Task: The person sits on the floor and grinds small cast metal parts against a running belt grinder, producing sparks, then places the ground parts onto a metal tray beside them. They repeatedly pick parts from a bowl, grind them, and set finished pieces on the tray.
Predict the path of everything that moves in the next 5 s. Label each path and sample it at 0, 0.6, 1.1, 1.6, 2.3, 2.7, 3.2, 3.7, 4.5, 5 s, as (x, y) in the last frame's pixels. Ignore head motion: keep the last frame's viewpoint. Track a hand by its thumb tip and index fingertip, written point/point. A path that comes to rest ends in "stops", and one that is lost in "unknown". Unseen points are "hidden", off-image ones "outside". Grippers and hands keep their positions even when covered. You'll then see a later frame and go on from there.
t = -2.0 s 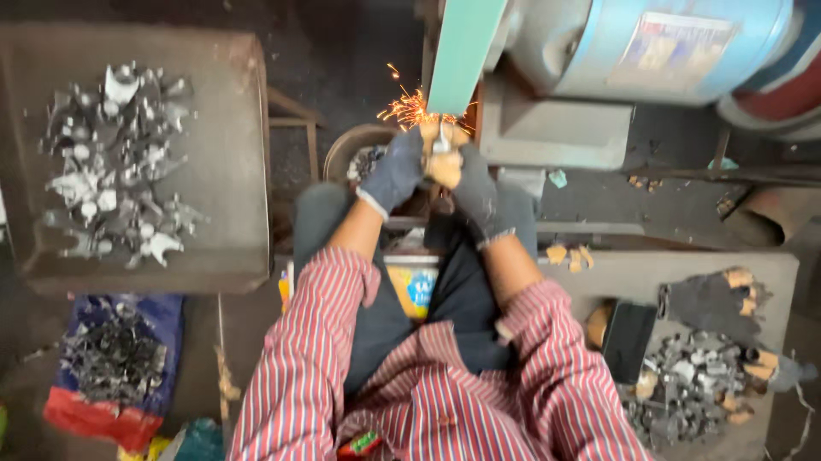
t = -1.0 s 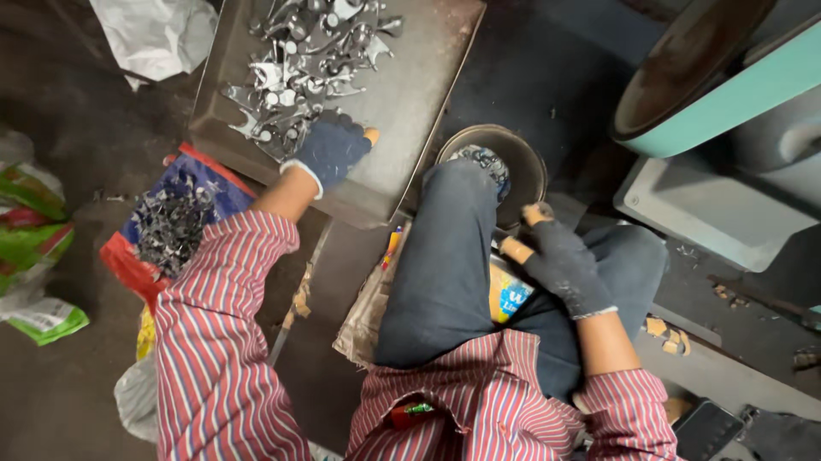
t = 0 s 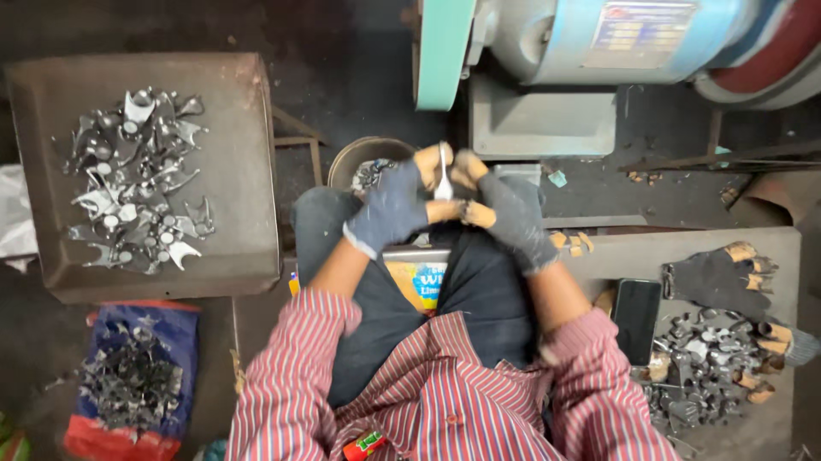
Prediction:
forked cast metal part: (444, 179) (443, 153) hidden hidden hidden hidden hidden hidden hidden hidden
forked cast metal part: hidden hidden hidden hidden (451, 217) (451, 190) (441, 149) hidden hidden hidden
forked cast metal part: hidden hidden hidden hidden hidden hidden hidden hidden (448, 205) (440, 147)
left hand: (462, 209)/(458, 175) (452, 173)/(458, 132) (217, 210)/(197, 203) (259, 172)/(249, 150) (466, 259)/(456, 210) (462, 222)/(461, 187) (453, 159)/(461, 139) (201, 222)/(201, 215) (461, 249)/(451, 194) (438, 136)/(448, 133)
right hand: (444, 207)/(445, 159) (434, 175)/(445, 135) (405, 222)/(417, 185) (383, 233)/(385, 206) (460, 236)/(450, 234) (455, 226)/(438, 160) (430, 153)/(429, 129) (401, 217)/(409, 186) (438, 222)/(431, 221) (434, 159)/(435, 136)

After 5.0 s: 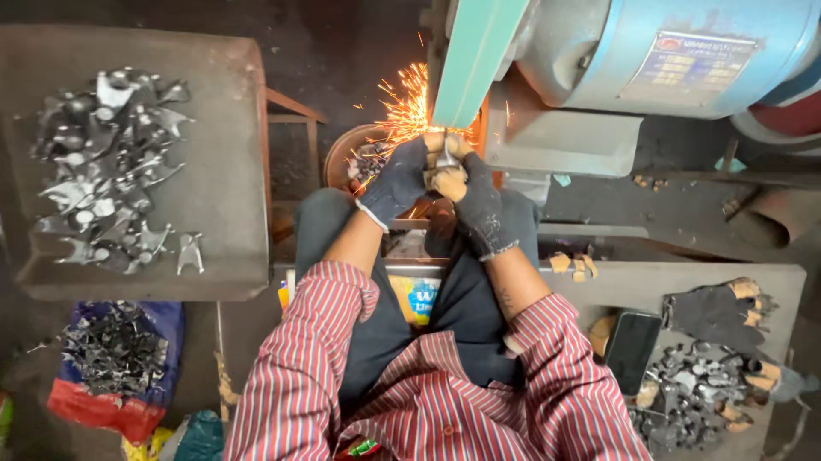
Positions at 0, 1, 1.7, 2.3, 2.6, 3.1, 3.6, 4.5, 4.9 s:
forked cast metal part: (190, 252) (225, 216) (463, 221) (459, 229) (446, 152) (455, 199) (430, 188) hidden hidden
left hand: (445, 143)/(455, 140) (224, 220)/(221, 210) (442, 251)/(423, 200) (460, 255)/(461, 199) (451, 163)/(460, 145) (450, 227)/(464, 178) (361, 210)/(336, 169) (236, 225)/(220, 200) (429, 252)/(403, 200)
right hand: (438, 168)/(441, 140) (385, 253)/(387, 210) (449, 242)/(456, 223) (452, 265)/(458, 213) (433, 175)/(439, 140) (443, 231)/(463, 156) (422, 206)/(432, 191) (386, 262)/(395, 220) (429, 226)/(402, 225)

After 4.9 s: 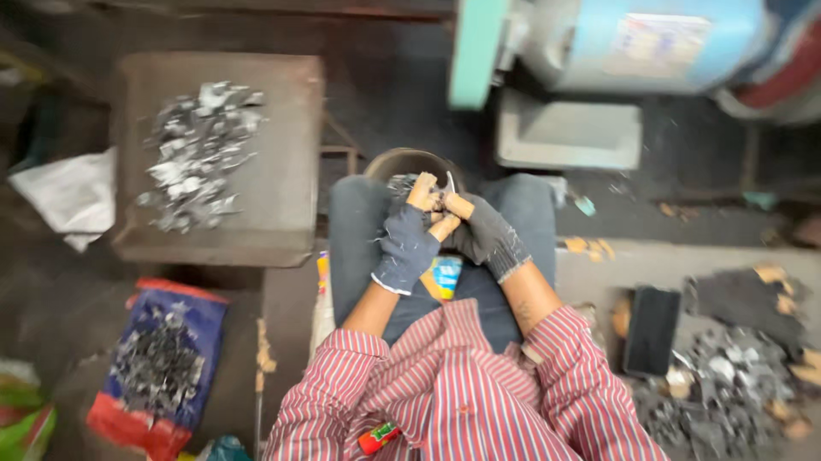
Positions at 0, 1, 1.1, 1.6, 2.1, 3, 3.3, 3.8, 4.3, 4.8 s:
forked cast metal part: (445, 191) (471, 144) (472, 144) hidden hidden hidden hidden hidden hidden hidden
forked cast metal part: hidden hidden hidden hidden (404, 193) (438, 149) (484, 136) (489, 135) (476, 142) (475, 133)
left hand: (451, 223)/(428, 180) (478, 163)/(483, 141) (479, 159)/(487, 135) (262, 201)/(263, 202) (388, 202)/(382, 187) (447, 148)/(446, 156) (474, 136)/(474, 137) (483, 136)/(486, 138) (467, 160)/(470, 153) (472, 146)/(467, 140)
right hand: (450, 199)/(428, 204) (465, 151)/(464, 140) (465, 154)/(465, 134) (435, 212)/(444, 185) (413, 224)/(421, 188) (459, 139)/(448, 148) (487, 137)/(478, 141) (500, 137)/(491, 139) (472, 148)/(475, 142) (473, 137)/(469, 144)

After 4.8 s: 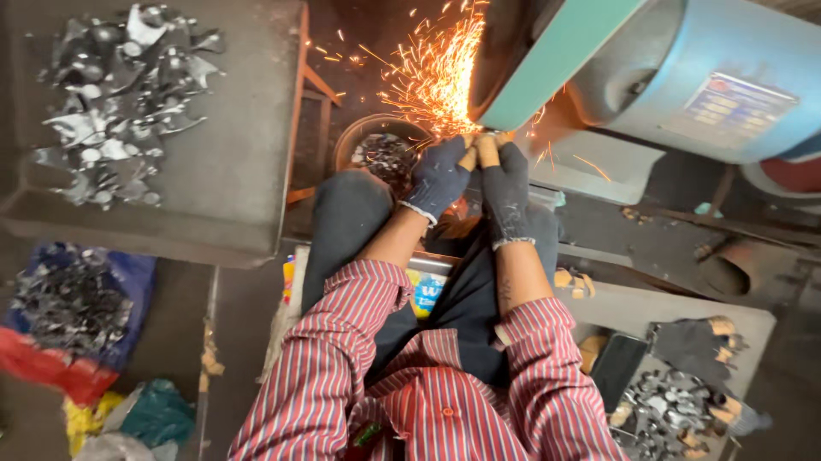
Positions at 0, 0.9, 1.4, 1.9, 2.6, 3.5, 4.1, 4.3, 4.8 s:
forked cast metal part: (485, 133) (471, 129) (485, 133) (500, 139) (478, 151) (472, 209) (465, 147) (475, 155) (481, 167)
left hand: (479, 148)/(474, 137) (461, 131)/(462, 127) (482, 137)/(477, 139) (502, 143)/(493, 141) (482, 180)/(492, 160) (481, 246)/(493, 188) (472, 157)/(482, 144) (478, 170)/(486, 153) (471, 185)/(480, 150)
right hand: (483, 140)/(475, 144) (478, 137)/(470, 139) (499, 138)/(486, 133) (513, 141)/(496, 138) (473, 183)/(473, 150) (481, 221)/(462, 199) (469, 154)/(465, 141) (471, 166)/(470, 142) (483, 166)/(468, 171)

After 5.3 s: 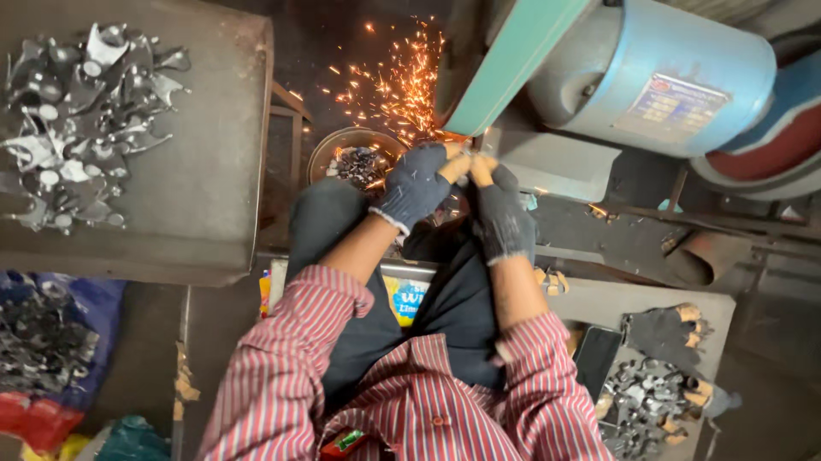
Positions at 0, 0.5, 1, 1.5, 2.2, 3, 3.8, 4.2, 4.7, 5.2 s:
forked cast metal part: (470, 154) (495, 139) hidden hidden hidden hidden hidden hidden hidden hidden
forked cast metal part: hidden hidden (215, 128) (451, 226) (459, 163) hidden hidden hidden hidden hidden
forked cast metal part: hidden hidden hidden hidden hidden (223, 152) (475, 167) (465, 153) hidden hidden
forked cast metal part: hidden hidden hidden hidden hidden hidden (150, 152) (150, 152) (285, 180) (419, 208)
left hand: (466, 164)/(456, 156) (438, 157)/(433, 149) (227, 128)/(212, 104) (457, 268)/(458, 202) (466, 177)/(470, 145) (219, 147)/(210, 136) (481, 193)/(486, 166) (480, 172)/(487, 151) (173, 140)/(110, 132) (420, 210)/(415, 181)
right hand: (476, 160)/(466, 158) (504, 141)/(495, 132) (373, 236)/(374, 208) (456, 238)/(435, 236) (452, 169)/(456, 158) (384, 246)/(389, 203) (486, 192)/(473, 146) (469, 163)/(458, 139) (424, 228)/(431, 195) (405, 225)/(409, 201)

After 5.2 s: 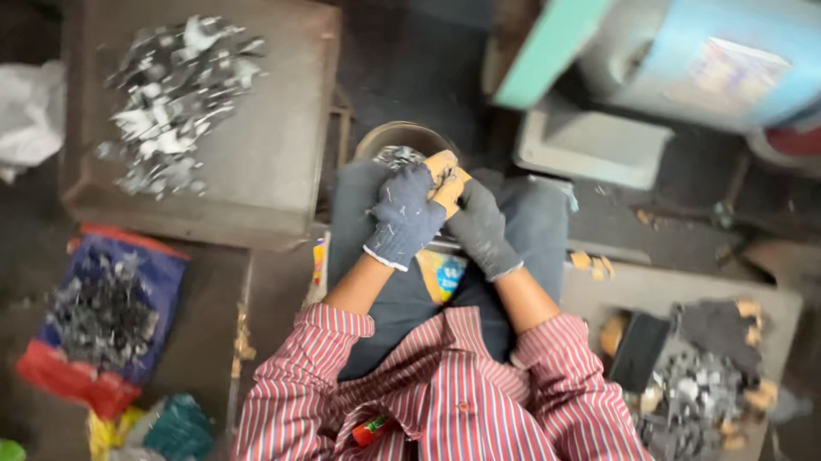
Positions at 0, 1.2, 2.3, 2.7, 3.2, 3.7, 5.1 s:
forked cast metal part: (448, 178) (501, 135) hidden hidden hidden hidden hidden
forked cast metal part: hidden hidden (435, 191) (480, 203) (487, 135) (433, 177) hidden
forked cast metal part: hidden hidden (208, 167) (208, 167) (208, 167) (208, 167) (496, 183)
left hand: (449, 183)/(445, 158) (502, 167)/(509, 135) (442, 225)/(410, 178) (496, 227)/(495, 172) (493, 151)/(504, 133) (356, 151)/(342, 119) (494, 211)/(502, 166)
right hand: (435, 201)/(440, 182) (508, 129)/(487, 127) (446, 200)/(423, 199) (486, 201)/(469, 203) (480, 146)/(478, 130) (478, 188)/(488, 163) (492, 219)/(504, 171)

